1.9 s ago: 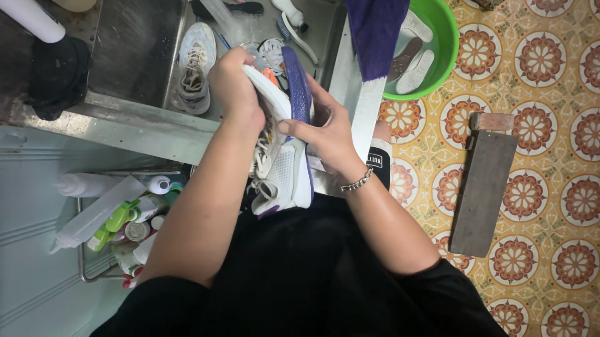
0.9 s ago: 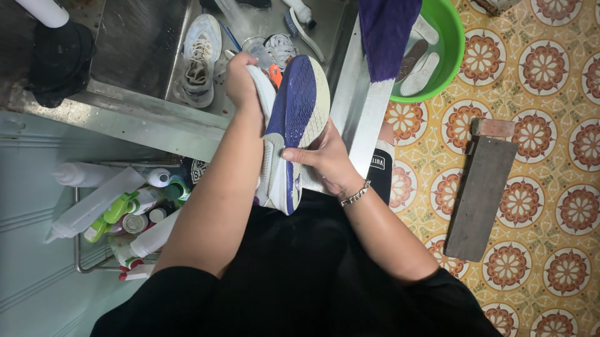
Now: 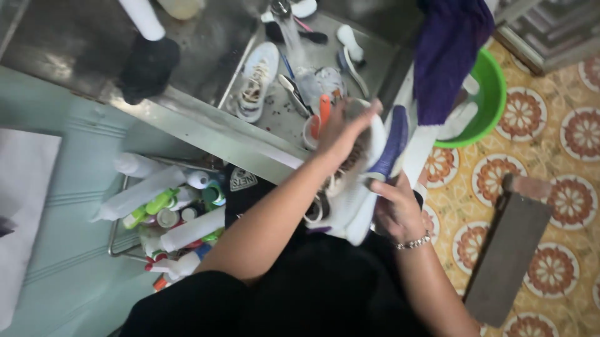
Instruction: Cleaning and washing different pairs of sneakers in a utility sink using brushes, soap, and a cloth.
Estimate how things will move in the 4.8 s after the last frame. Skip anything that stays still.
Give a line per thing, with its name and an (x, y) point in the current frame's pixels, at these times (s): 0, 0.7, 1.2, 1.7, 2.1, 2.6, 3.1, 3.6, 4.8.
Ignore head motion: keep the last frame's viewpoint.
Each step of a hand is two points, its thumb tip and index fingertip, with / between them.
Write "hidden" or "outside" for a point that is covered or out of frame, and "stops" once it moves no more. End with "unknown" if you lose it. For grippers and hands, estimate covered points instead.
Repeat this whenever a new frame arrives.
white sneaker with purple heel tab: (352, 173) (361, 178) (364, 175) (362, 171) (358, 169) (356, 166) (349, 168) (336, 163) (325, 153)
purple and cream rubber outsole: (389, 159) (401, 157) (403, 155) (396, 153) (395, 149) (401, 146) (376, 141) (371, 151) (370, 154)
left hand: (372, 110)/(365, 106) (386, 142)/(371, 111) (393, 139)/(368, 118) (382, 125)/(359, 115) (377, 122)/(360, 110) (370, 119)/(353, 110) (356, 117)/(351, 107) (339, 109)/(335, 102) (335, 99)/(332, 94)
right hand: (369, 185)/(367, 159) (389, 181)/(375, 157) (386, 167)/(376, 155) (387, 161)/(377, 145) (389, 162)/(382, 150) (389, 163)/(389, 147) (376, 164)/(360, 153) (363, 175)/(381, 131) (405, 167)/(399, 145)

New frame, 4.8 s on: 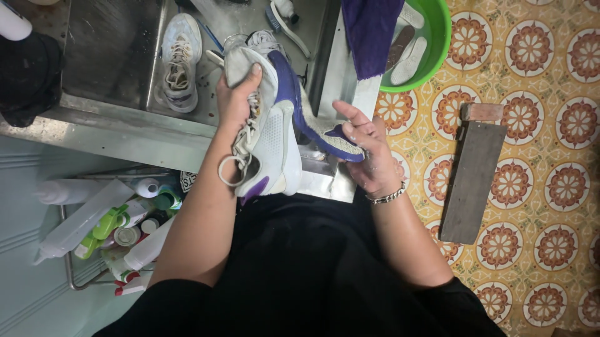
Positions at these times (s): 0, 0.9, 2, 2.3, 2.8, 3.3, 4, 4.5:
purple and cream rubber outsole: (307, 122) (312, 108) (329, 96) (335, 95) (330, 94) (317, 100) (318, 89) (326, 90)
left hand: (258, 67)/(256, 61) (270, 67)/(261, 55) (261, 72)/(251, 65) (263, 73)/(256, 67) (270, 74)/(263, 67) (270, 75)/(262, 68) (270, 71)/(260, 65) (268, 69)/(261, 66)
right hand: (345, 128)/(336, 104) (293, 134)/(292, 119) (307, 127)/(316, 103) (307, 131)/(320, 111) (308, 129)/(322, 106) (290, 150)/(310, 98) (289, 139)/(306, 105) (294, 136)/(313, 103)

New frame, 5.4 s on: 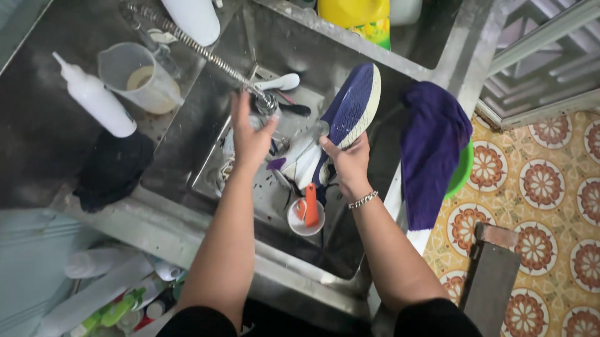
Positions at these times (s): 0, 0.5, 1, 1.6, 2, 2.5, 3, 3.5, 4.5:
white sneaker with purple heel tab: (300, 157) (298, 150) (308, 154) (323, 174) (320, 165) (314, 159) (314, 153) stops
purple and cream rubber outsole: (349, 117) (339, 106) (342, 109) (354, 125) (343, 140) (318, 127) (314, 121) (309, 112) (315, 110)
flexible chrome faucet: (266, 103) (293, 116) (268, 111) stops
left hand: (273, 117)/(250, 88) (284, 123)/(279, 103) (305, 140)/(269, 115) (335, 163)/(325, 152) (320, 146)/(314, 144) (302, 127)/(312, 127) (306, 132)/(305, 141) (308, 136)/(307, 142) (314, 140)/(315, 142)
right hand: (321, 140)/(336, 123) (313, 132)/(327, 113) (317, 135)/(334, 116) (336, 150)/(350, 131) (364, 151)/(343, 133) (338, 141)/(346, 116) (310, 171)/(333, 141) (323, 168)/(328, 132) (327, 168)/(335, 133)

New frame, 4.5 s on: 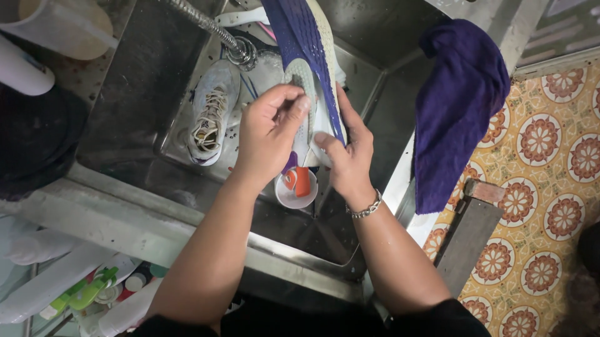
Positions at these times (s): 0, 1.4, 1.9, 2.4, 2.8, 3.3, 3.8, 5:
white sneaker with purple heel tab: (307, 117) (311, 120) (322, 104) (316, 108) (312, 108) (318, 101) (317, 93) (318, 101)
purple and cream rubber outsole: (309, 51) (309, 45) (333, 35) (317, 36) (314, 34) (319, 31) stops
left hand: (307, 102)/(308, 103) (326, 122)/(318, 113) (329, 120)/(321, 94) (321, 113)/(314, 107) (316, 112)/(318, 108) (318, 121)/(315, 102) (322, 112)/(319, 102) (314, 109)/(322, 103)
right hand: (322, 141)/(336, 86) (331, 146)/(343, 79) (335, 136)/(344, 79) (332, 132)/(344, 77) (334, 134)/(340, 76) (337, 126)/(342, 73) (334, 111)/(345, 74) (337, 108)/(335, 73)

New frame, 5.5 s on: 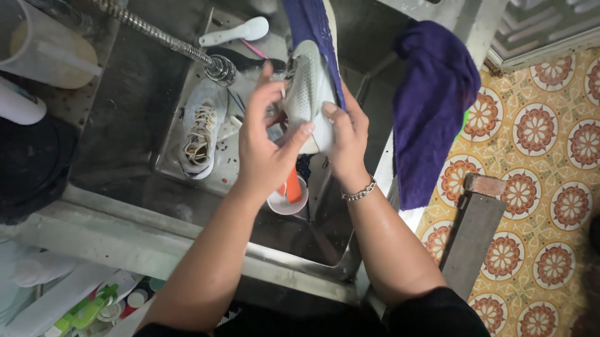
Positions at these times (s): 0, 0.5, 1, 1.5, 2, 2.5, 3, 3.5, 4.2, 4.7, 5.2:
white sneaker with purple heel tab: (305, 103) (271, 140) (274, 246) (308, 238) (327, 230) (330, 232) (346, 235) (329, 230) (317, 245) (316, 249) (310, 247)
purple and cream rubber outsole: (317, 33) (319, 111) (319, 256) (368, 263) (383, 262) (388, 262) (402, 260) (349, 223) stops
left hand: (314, 123)/(289, 98) (299, 224)/(281, 216) (283, 322)/(268, 314) (296, 303)/(291, 303) (307, 294)/(301, 292) (304, 291)/(301, 287) (304, 296)/(306, 289) (308, 296)/(280, 279) (310, 319)/(299, 293) (314, 324)/(296, 296) (326, 307)/(310, 299)
right hand: (328, 111)/(334, 74) (319, 190)/(351, 138) (296, 302)/(304, 279) (305, 312)/(305, 291) (307, 299)/(332, 299) (315, 303)/(331, 307) (330, 294)/(345, 302) (354, 283)/(396, 244) (331, 275)/(335, 254) (322, 277)/(331, 267) (348, 278)/(343, 277)

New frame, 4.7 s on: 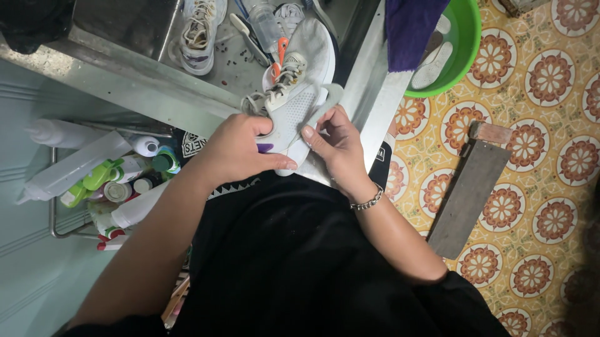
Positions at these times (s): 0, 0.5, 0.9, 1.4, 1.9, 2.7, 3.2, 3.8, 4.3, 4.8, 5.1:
white sneaker with purple heel tab: (298, 98) (291, 87) (296, 91) (300, 99) (291, 95) (325, 102) (307, 101) (307, 117) (249, 101) (248, 103) (247, 107)
left hand: (291, 168)/(277, 149) (304, 152)/(288, 143) (322, 166)/(305, 149) (324, 170)/(296, 158) (308, 163)/(293, 152) (311, 189)/(306, 180) (350, 114)/outside (337, 99)/(296, 46) (234, 62)/(188, 36) (216, 70)/(193, 52) (208, 80)/(186, 65)
right hand: (303, 132)/(313, 127) (326, 121)/(322, 126) (364, 98)/(356, 132) (364, 101)/(356, 134) (316, 136)/(316, 106) (340, 125)/(322, 116) (311, 128)/(314, 116) (346, 129)/(330, 95) (321, 121)/(324, 119) (302, 138)/(306, 105) (292, 143)/(300, 105)

